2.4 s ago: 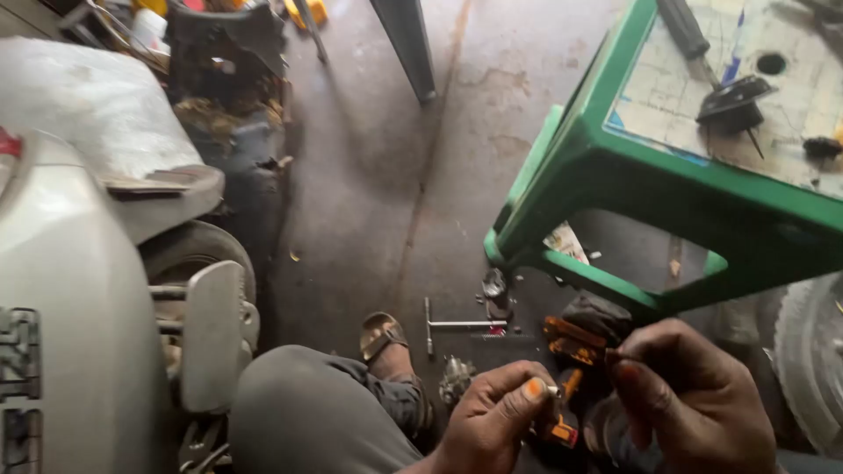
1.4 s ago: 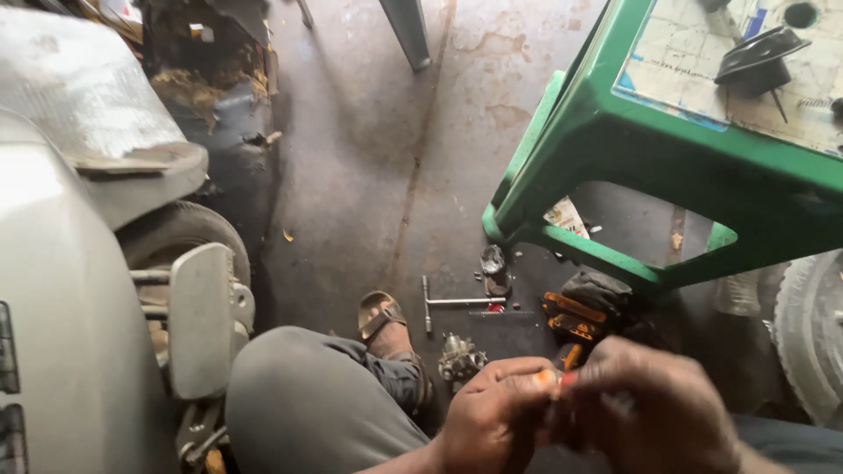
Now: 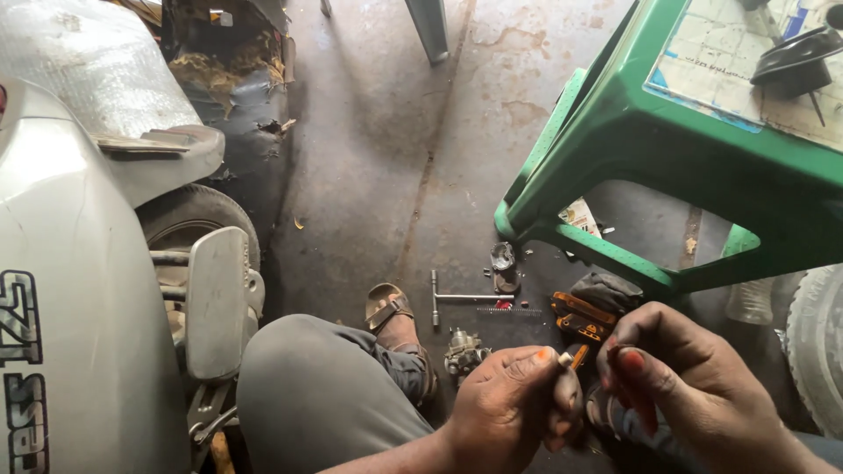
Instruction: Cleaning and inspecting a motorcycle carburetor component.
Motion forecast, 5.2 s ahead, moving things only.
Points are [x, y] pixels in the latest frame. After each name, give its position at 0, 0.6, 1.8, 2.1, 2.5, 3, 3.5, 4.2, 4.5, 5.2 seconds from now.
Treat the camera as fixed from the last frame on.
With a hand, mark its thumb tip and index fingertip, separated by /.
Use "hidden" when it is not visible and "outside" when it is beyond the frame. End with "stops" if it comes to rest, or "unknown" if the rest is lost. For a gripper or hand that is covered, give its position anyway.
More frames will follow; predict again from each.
small brass carburetor plunger: [564, 359] [581, 383] [584, 375] [573, 375] [563, 374] [564, 379] [564, 382] hidden hidden [574, 384]
reddish piece of sandpaper: [632, 388] [595, 407] [620, 376] [622, 371] [589, 377] hidden hidden hidden hidden [648, 388]
left hand: [542, 349]/[562, 398] [571, 385]/[581, 415] [577, 387]/[572, 393] [565, 384]/[564, 419] [567, 398]/[545, 399] [558, 391]/[544, 393] [557, 385]/[545, 383] [558, 383]/[553, 380] [556, 377]/[546, 380] [564, 397]/[556, 399]
right hand: [635, 361]/[625, 352] [597, 401]/[586, 382] [620, 373]/[616, 361] [634, 373]/[617, 360] [586, 387]/[578, 373] [583, 378]/[576, 364] [581, 376]/[570, 365] [580, 370]/[580, 361] [584, 360]/[582, 366] [647, 343]/[628, 348]

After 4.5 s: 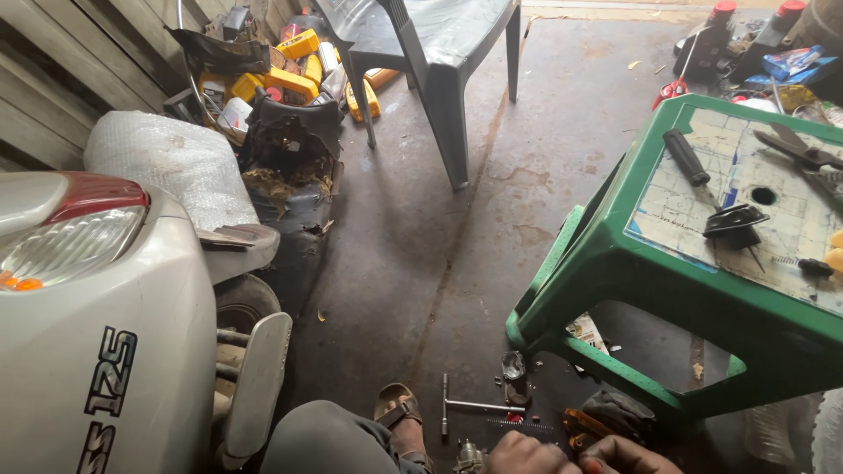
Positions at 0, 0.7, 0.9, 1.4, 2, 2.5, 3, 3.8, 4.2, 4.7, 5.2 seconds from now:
small brass carburetor plunger: hidden [577, 462] [574, 463] [573, 469] [540, 417] [538, 421] [543, 434] [558, 452] [554, 444] [548, 432] [549, 439]
reddish piece of sandpaper: hidden outside [604, 459] outside [581, 453] [582, 461] outside [574, 463] [569, 450] [572, 443] [564, 444]
left hand: [564, 469]/[553, 472] outside outside/[565, 473] outside [531, 418]/[536, 413] [532, 421]/[549, 412] [534, 423]/[524, 444] [559, 460]/[552, 459] [558, 457]/[544, 454] [545, 434]/[537, 435] [551, 448]/[543, 443]
right hand: [591, 456]/[589, 462] [643, 429]/[626, 435] [615, 455]/[598, 440] outside/[583, 465] [581, 461]/[570, 435] [583, 447]/[564, 418] [597, 459]/[592, 444] [576, 470]/[578, 461] [574, 457]/[575, 456] [586, 449]/[589, 444] [570, 454]/[575, 452]

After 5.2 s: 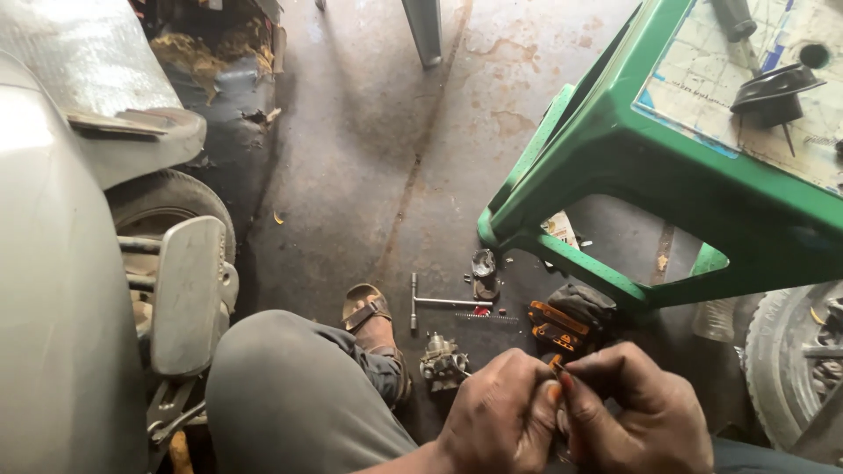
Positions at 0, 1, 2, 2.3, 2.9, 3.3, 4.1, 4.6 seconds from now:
small brass carburetor plunger: [556, 377] [558, 374] [549, 370] [532, 353] [564, 379] [555, 369] [540, 357] [533, 352]
reddish piece of sandpaper: [564, 374] [589, 374] [553, 426] [594, 391] [575, 353] [580, 358] [556, 359] [544, 359]
left hand: [558, 387]/[548, 379] [554, 375]/[541, 379] [540, 364]/[536, 379] [524, 349]/[529, 365] [554, 374]/[568, 374] [545, 363]/[558, 369] [544, 370]/[541, 369] [522, 339]/[521, 347]
right hand: [570, 385]/[575, 382] [601, 383]/[607, 377] [565, 423]/[571, 410] [597, 366]/[582, 329] [589, 361]/[581, 318] [587, 368]/[577, 332] [559, 369]/[552, 322] [560, 367]/[562, 336]

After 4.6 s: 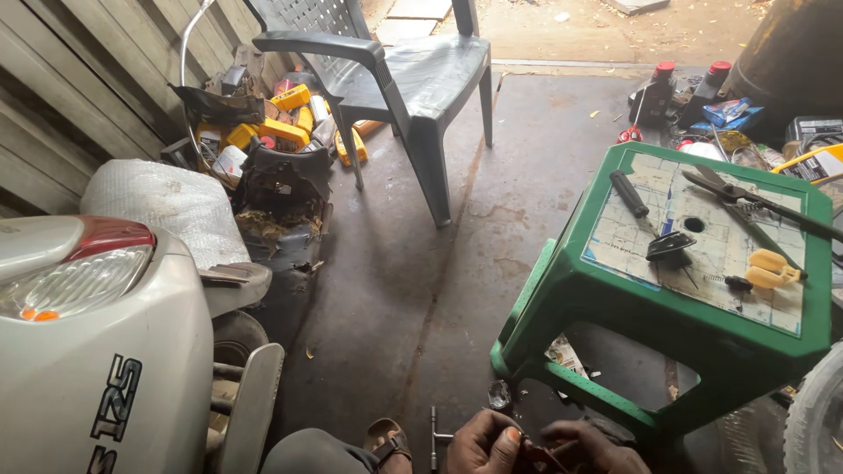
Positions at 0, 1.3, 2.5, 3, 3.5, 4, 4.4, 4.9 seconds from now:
small brass carburetor plunger: [523, 438] [538, 424] [530, 422] [535, 429] [536, 436] [532, 434] [529, 433] [508, 406]
reddish piece of sandpaper: [540, 456] [562, 450] [562, 458] [560, 468] [559, 444] [551, 446] [553, 441] [556, 435]
left hand: [511, 425]/[513, 436] [528, 425]/[538, 428] [522, 421]/[523, 437] [528, 429]/[521, 444] [536, 451]/[524, 449] [542, 454]/[528, 460] [517, 426]/[518, 442] [493, 400]/[512, 409]
right hand: [555, 463]/[554, 431] [564, 434]/[558, 428] [568, 438]/[563, 429] [564, 438]/[561, 435] [565, 443]/[565, 441] [561, 448]/[566, 444] [555, 467]/[562, 458] [574, 431]/[553, 413]

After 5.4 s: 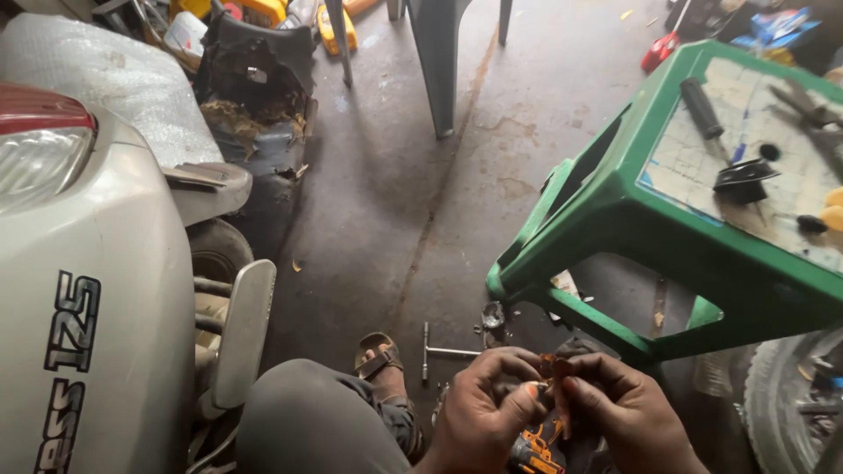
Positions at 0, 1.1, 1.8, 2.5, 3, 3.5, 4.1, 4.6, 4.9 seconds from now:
reddish piece of sandpaper: [560, 390] [564, 388] [559, 388] hidden hidden hidden [599, 412] stops
right hand: [575, 385]/[562, 373] [589, 396]/[571, 366] [573, 397]/[564, 376] [572, 376]/[560, 362] unknown

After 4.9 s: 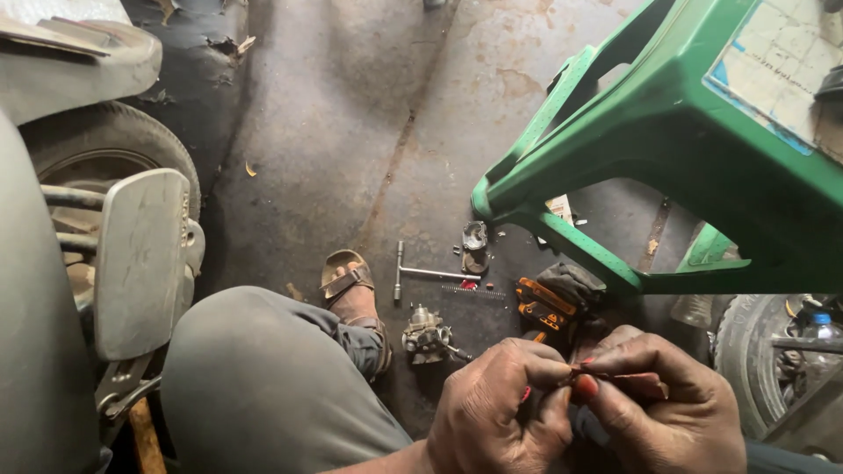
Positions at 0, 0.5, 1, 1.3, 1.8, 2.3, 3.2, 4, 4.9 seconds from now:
reddish piece of sandpaper: [628, 383] [634, 394] [632, 399] [629, 400] [633, 396] [624, 404] [621, 406] [637, 406] [635, 402]
left hand: [566, 392]/[558, 372] [563, 388]/[551, 368] [564, 389]/[551, 368] [565, 390]/[554, 381] [569, 396]/[560, 396] [567, 394]/[555, 388] [563, 394]/[550, 385] [572, 394]/[557, 385] [559, 389]/[545, 376]
right hand: [595, 391]/[593, 373] [599, 399]/[599, 381] [593, 395]/[595, 381] [590, 397]/[593, 383] [594, 403]/[593, 389] [587, 402]/[589, 392] [591, 401]/[592, 386] [593, 406]/[596, 396] [601, 403]/[607, 388]

